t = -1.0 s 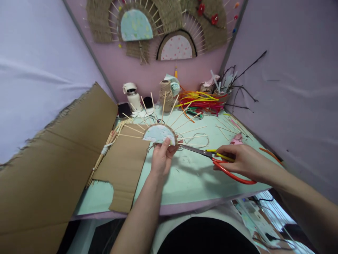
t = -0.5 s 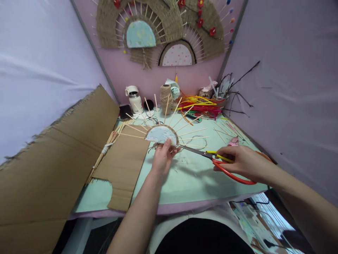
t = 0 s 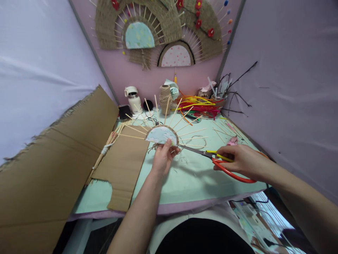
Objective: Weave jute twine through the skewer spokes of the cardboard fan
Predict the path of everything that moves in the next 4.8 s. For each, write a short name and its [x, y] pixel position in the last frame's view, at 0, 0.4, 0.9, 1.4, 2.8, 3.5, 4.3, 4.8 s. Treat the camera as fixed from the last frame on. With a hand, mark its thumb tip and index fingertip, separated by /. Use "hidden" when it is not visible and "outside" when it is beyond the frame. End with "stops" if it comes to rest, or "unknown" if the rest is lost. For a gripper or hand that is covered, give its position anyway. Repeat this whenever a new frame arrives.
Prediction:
red and yellow scissors: [215, 159] [215, 158] [212, 157] [214, 157] [202, 156] [200, 155] stops
loose strand of jute twine: [192, 142] [194, 142] [199, 141] [204, 139] [191, 141] [191, 140] [194, 140] [195, 139]
left hand: [172, 139]/[171, 141] [173, 138]/[171, 140] [173, 138]/[168, 142] [171, 135]/[170, 139] [167, 134]/[166, 145] [165, 133]/[171, 139] [171, 136]/[170, 145] [169, 138]/[174, 138]
right hand: [211, 163]/[220, 163] [212, 162]/[222, 163] [209, 160]/[221, 163] [212, 159]/[224, 163] [204, 170]/[204, 161] [200, 168]/[201, 159] [197, 166]/[198, 162] [197, 165]/[195, 163]

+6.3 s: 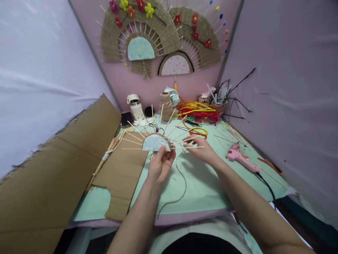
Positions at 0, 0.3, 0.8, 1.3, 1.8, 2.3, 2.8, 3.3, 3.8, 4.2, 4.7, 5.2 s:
pink hot glue gun: [239, 157] [239, 157] [239, 157] [239, 157] [239, 157] [239, 157] [239, 157] [240, 153] [238, 152] [218, 159] [191, 169] [192, 168]
right hand: [186, 144]/[184, 140] [176, 152]/[178, 142] [178, 149]/[185, 138] [176, 151]/[183, 142] [175, 155]/[182, 145] [182, 159]/[186, 155] [202, 158]/[202, 162] [237, 149]/[243, 160] [237, 156]/[240, 155] [219, 162]/[209, 167] [194, 176]/[190, 179] [194, 175]/[196, 186]

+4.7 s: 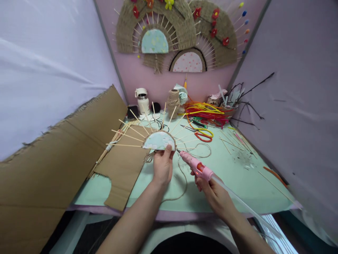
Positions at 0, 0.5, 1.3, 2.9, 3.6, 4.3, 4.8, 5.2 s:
pink hot glue gun: [198, 168] [199, 167] [198, 167] hidden [241, 155] stops
right hand: [198, 175]/[193, 178] [198, 175]/[199, 186] [197, 174]/[192, 175] unknown

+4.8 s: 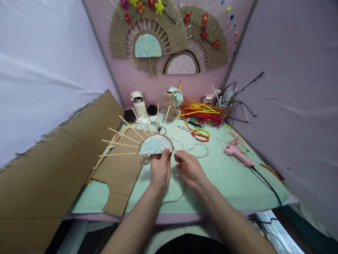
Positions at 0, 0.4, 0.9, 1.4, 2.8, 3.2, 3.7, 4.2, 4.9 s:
cardboard fan with skewer spokes: [156, 145] [155, 145] [156, 145] [156, 144] [155, 144] [156, 144] [157, 144] [159, 145] [175, 148]
left hand: [168, 147]/[163, 144] [168, 147]/[164, 145] [169, 147]/[165, 146] [169, 147]/[165, 146] [165, 144]/[163, 146] [165, 145]/[163, 146] [166, 146]/[165, 146] [168, 145]/[167, 146] [175, 153]/[179, 156]
right hand: [176, 152]/[178, 157] [174, 154]/[176, 156] [176, 151]/[177, 155] [175, 152]/[177, 157] [178, 151]/[178, 152] [174, 154]/[171, 153] [175, 153]/[173, 152] [175, 154]/[176, 151] [191, 157]/[195, 129]

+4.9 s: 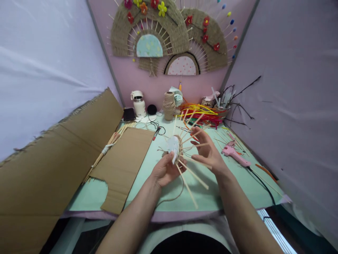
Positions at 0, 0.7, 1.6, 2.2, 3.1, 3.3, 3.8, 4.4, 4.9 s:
cardboard fan with skewer spokes: [174, 147] [179, 149] [181, 139] [170, 146] [174, 150] [175, 151] [177, 152] [181, 157] [182, 159]
pink hot glue gun: [233, 154] [233, 154] [233, 154] [230, 150] [230, 151] [231, 151] [275, 151] [212, 162] [205, 158]
left hand: [174, 152]/[177, 155] [175, 145]/[177, 155] [182, 146]/[175, 136] [167, 143]/[157, 137] [168, 146]/[161, 137] [169, 145]/[159, 137] [171, 147]/[162, 138] [175, 150]/[162, 140] [177, 153]/[167, 144]
right hand: [189, 156]/[194, 129] [185, 146]/[197, 124] [189, 134]/[198, 123] [227, 151]/[230, 146] [229, 154]/[236, 151] [230, 154]/[234, 154] [281, 158]/[252, 149] [215, 170]/[194, 174] [209, 165]/[195, 179]

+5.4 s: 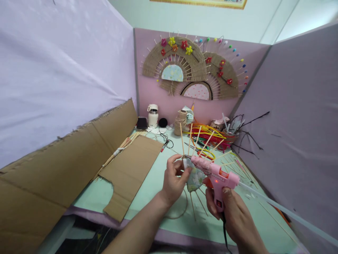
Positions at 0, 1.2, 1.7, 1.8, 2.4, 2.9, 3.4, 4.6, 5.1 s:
cardboard fan with skewer spokes: [194, 174] [194, 175] [194, 176] [194, 176] [194, 174] [194, 173] [196, 173] [200, 140] [193, 147]
pink hot glue gun: [218, 176] [218, 178] [218, 178] [218, 178] [228, 184] [249, 176] [243, 185] stops
left hand: [189, 168]/[180, 157] [190, 168]/[181, 157] [190, 168]/[182, 157] [190, 168]/[182, 157] [191, 169]/[182, 157] [190, 169]/[182, 157] [190, 169]/[184, 157] [170, 152]/[169, 159] [176, 155]/[176, 154]
right hand: [222, 184]/[209, 202] [222, 187]/[203, 195] [221, 187]/[204, 194] [221, 187]/[204, 195] [227, 191]/[212, 192] [247, 178]/[248, 182] [245, 182]/[249, 179] [202, 146]/[202, 146] [199, 152]/[197, 152]

